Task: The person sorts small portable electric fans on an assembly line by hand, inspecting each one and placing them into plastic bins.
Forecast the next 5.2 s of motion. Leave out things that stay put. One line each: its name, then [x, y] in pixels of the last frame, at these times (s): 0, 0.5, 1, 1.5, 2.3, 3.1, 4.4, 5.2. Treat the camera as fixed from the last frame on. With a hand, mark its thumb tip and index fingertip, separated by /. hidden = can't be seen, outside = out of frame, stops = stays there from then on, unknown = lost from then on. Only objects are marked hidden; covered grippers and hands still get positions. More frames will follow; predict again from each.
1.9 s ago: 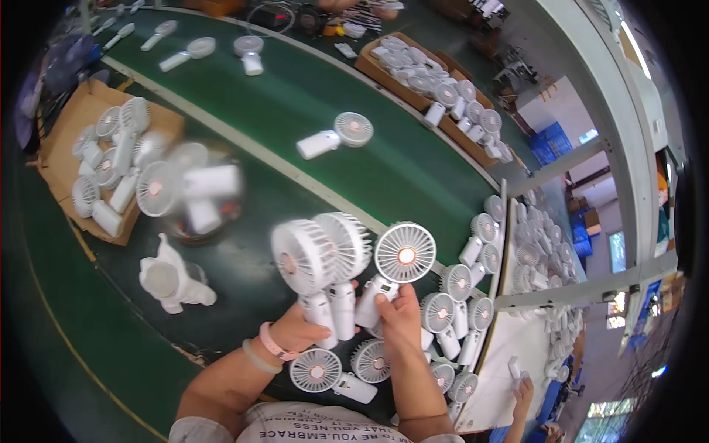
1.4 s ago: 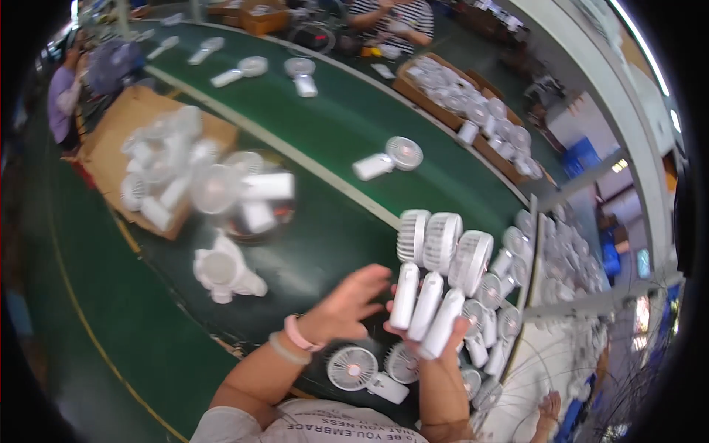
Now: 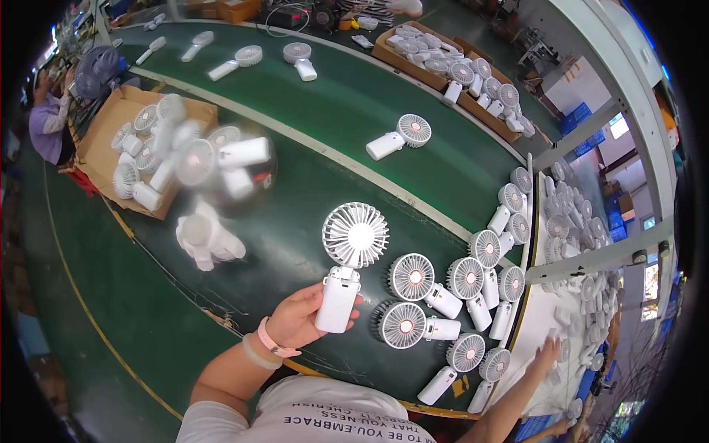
white handheld fan: [349, 261] [349, 259] [346, 256] [350, 258] [390, 204] [406, 184] [401, 180] [398, 180]
white handheld fan: [415, 327] [417, 327] [415, 326] [436, 296] [482, 231] [474, 208] [425, 181] [425, 180]
white handheld fan: [401, 136] [401, 136] [401, 136] [401, 136] [401, 136] [401, 136] [488, 146] [486, 120]
left hand: [323, 295]/[349, 284] [354, 295]/[354, 267] [352, 291]/[352, 261] [356, 296]/[355, 262] [390, 235]/[391, 215] [422, 225]/[412, 203] [407, 227]/[419, 197] [402, 228]/[418, 198]
right hand: [554, 342]/[557, 338] [458, 343]/[460, 330] [437, 349]/[444, 325] [450, 324]/[431, 315] [483, 256]/[462, 239] [459, 238]/[461, 220] [471, 199]/[480, 190] [459, 230]/[461, 215]

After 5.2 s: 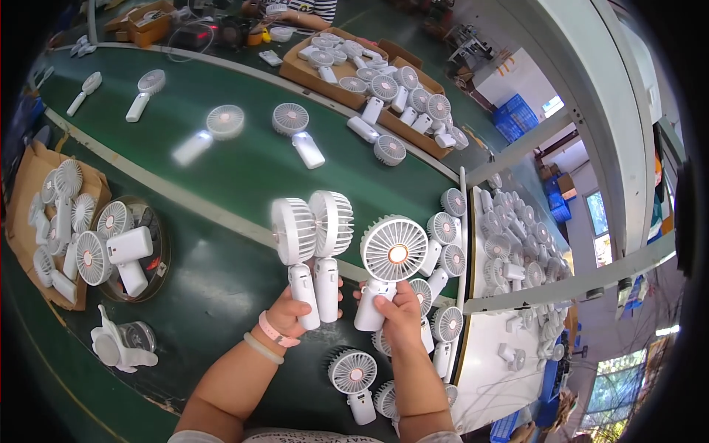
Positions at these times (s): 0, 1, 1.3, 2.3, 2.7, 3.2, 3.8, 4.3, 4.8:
white handheld fan: [297, 257] [311, 267] [318, 272] [373, 246] [392, 293] [374, 301] [475, 351] [494, 340] [502, 354]
white handheld fan: [329, 250] [344, 256] [350, 261] [400, 262] [436, 322] [418, 339] [492, 367] [507, 343] [514, 359]
white handheld fan: [389, 267] [388, 263] [375, 261] [418, 281] [461, 333] [445, 353] [501, 375] [517, 347] [525, 364]
left hand: [309, 310]/[326, 265] [331, 321]/[340, 269] [336, 327]/[346, 277] [364, 341]/[364, 293] [371, 367]/[346, 294] [365, 377]/[382, 344] [335, 378]/[341, 378] outside [361, 322]/[375, 310]
right hand: [376, 298]/[379, 275] [370, 290]/[374, 270] [362, 288]/[364, 269] [392, 306]/[376, 265] [455, 335]/[399, 303] [440, 345]/[389, 316] [491, 379]/[481, 354] [485, 358]/[504, 354] [479, 342]/[493, 327]

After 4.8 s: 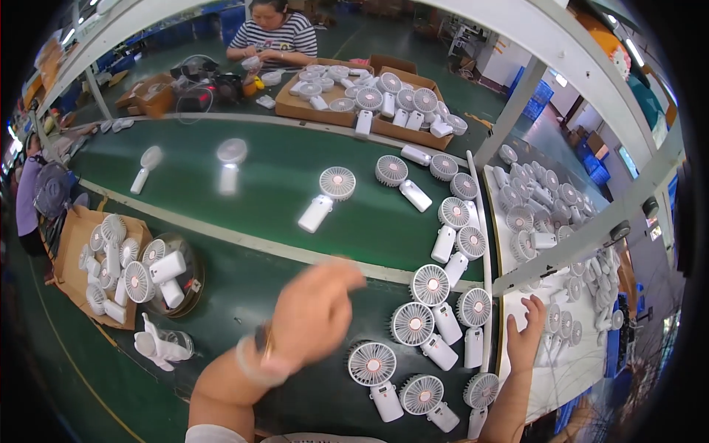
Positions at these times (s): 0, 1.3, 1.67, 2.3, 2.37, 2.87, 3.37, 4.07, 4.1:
white handheld fan: [329, 196] [332, 245] [341, 239] [293, 282] [282, 293] [258, 300] [275, 314] [275, 327] [274, 326]
white handheld fan: [432, 163] [405, 174] [378, 202] [348, 255] [343, 265] [317, 318] [310, 321] [303, 314] [303, 314]
left hand: [337, 299]/[346, 285] [314, 268]/[340, 266] [321, 263]/[344, 258] [277, 313]/[308, 302] [267, 325]/[296, 311] [252, 344]/[270, 311] [290, 346]/[279, 320] [288, 358]/[280, 324] [289, 358]/[280, 325]
right hand: [513, 321]/[525, 302] [411, 195]/[417, 171] [386, 223]/[396, 195] [349, 266]/[362, 238] [343, 275]/[354, 245] [356, 302]/[332, 282] [346, 352]/[336, 327] stops

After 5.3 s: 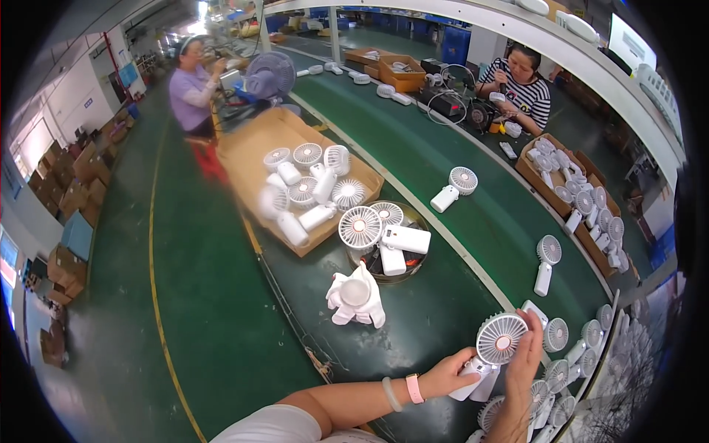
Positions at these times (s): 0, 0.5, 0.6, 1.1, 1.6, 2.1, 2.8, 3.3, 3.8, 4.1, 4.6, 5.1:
white handheld fan: [492, 351] [475, 334] [473, 333] [471, 334] [469, 331] [473, 334] [470, 338] [465, 331] [464, 329] [457, 330] stops
white handheld fan: [487, 382] [499, 350] stops
white handheld fan: [547, 262] [547, 262] [547, 262] [547, 262] [547, 262] [566, 282] [549, 298] [573, 332] [584, 349] [576, 352] [568, 353] [578, 345]
left hand: [477, 376]/[485, 353] [468, 360]/[473, 333] [467, 359]/[471, 332] [467, 364]/[472, 335] [465, 363]/[468, 335] [468, 365]/[472, 336] [464, 371]/[470, 340] [464, 361]/[467, 335] [463, 376]/[466, 350] [461, 375]/[463, 360] [462, 381]/[463, 363] [460, 381]/[470, 361]
right hand: [518, 336]/[527, 315] [474, 395]/[483, 371] [473, 395]/[480, 371] [475, 400]/[482, 377] [482, 397]/[486, 376] [560, 306]/[574, 294] [568, 344]/[551, 326] [547, 379]/[521, 362] [518, 374]/[524, 354] [511, 371]/[525, 351] [505, 370]/[519, 351] [512, 373]/[523, 354]

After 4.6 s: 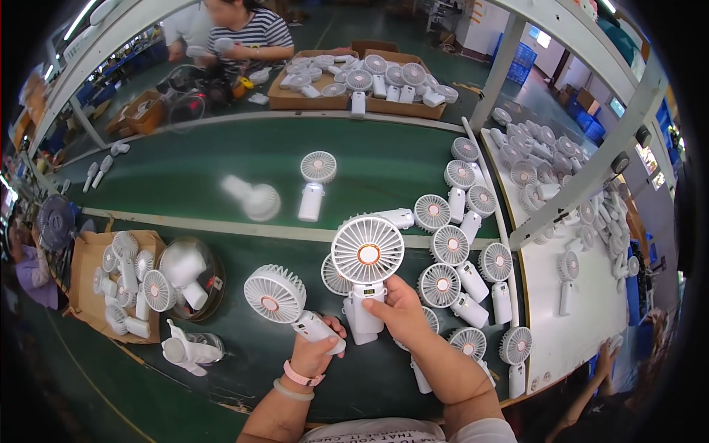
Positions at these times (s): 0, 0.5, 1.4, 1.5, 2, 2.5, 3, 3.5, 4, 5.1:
white handheld fan: [290, 306] [290, 305] [292, 307] [292, 306] [290, 298] [283, 303] [275, 304] [291, 304] [286, 302] [288, 297]
white handheld fan: [346, 293] [346, 293] [346, 293] [346, 293] [346, 293] [354, 276] [333, 283] stops
white handheld fan: [368, 267] [368, 265] [378, 256] [381, 254] [302, 288] [297, 293] [286, 292] [325, 265] [344, 88] [350, 91]
white handheld fan: [253, 198] [253, 198] [253, 198] [253, 198] [253, 198] [253, 198] [253, 198] [253, 198] [253, 198] [363, 212]
left hand: [336, 339]/[326, 321] [332, 343]/[329, 317] [334, 347]/[330, 315] [332, 346]/[329, 311] [304, 340]/[318, 299] [295, 344]/[316, 304] [284, 328]/[312, 302] [325, 344]/[319, 296] [323, 334]/[314, 307] [323, 329]/[312, 302]
right hand: [363, 302]/[365, 272] [372, 300]/[372, 271] [379, 291]/[380, 267] [380, 287]/[381, 266] [365, 306]/[373, 291] [364, 309]/[376, 277] [362, 305]/[359, 279] [345, 283]/[341, 288] [338, 122]/[342, 116] [375, 231]/[362, 231]

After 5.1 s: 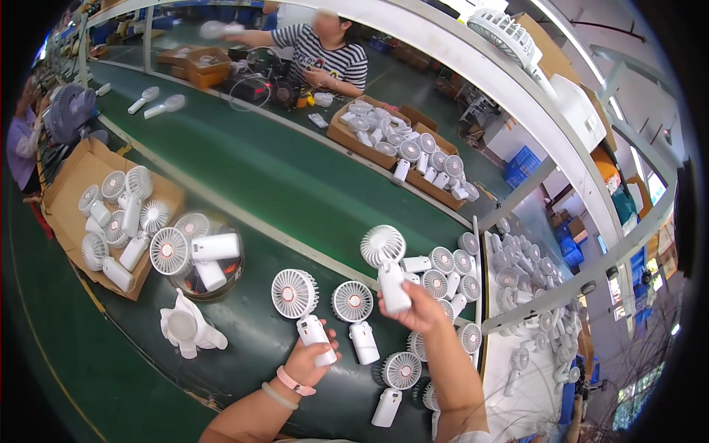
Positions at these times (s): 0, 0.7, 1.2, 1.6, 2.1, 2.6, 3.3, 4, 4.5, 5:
white handheld fan: [356, 317] [356, 317] [356, 317] [356, 317] [356, 317] [356, 317] [360, 313] [363, 310] [388, 303] [387, 303]
white handheld fan: [387, 265] [406, 298] [412, 298] [397, 299] [403, 301] [408, 301] [378, 307] [338, 306] [349, 309] [350, 307]
left hand: [328, 350]/[323, 324] [326, 350]/[322, 324] [328, 352]/[323, 327] [330, 352]/[324, 329] [329, 354]/[324, 329] [330, 354]/[324, 329] [328, 352]/[332, 319] [310, 350]/[321, 313] [314, 358]/[327, 318] [315, 356]/[327, 317]
right hand: [405, 284]/[387, 280] [418, 319]/[379, 305] [402, 324]/[379, 309] [375, 333]/[378, 310] [373, 334]/[377, 311] [370, 336]/[382, 309] [358, 335]/[360, 318] [371, 331]/[357, 321] [411, 326]/[373, 311] [403, 325]/[369, 309]

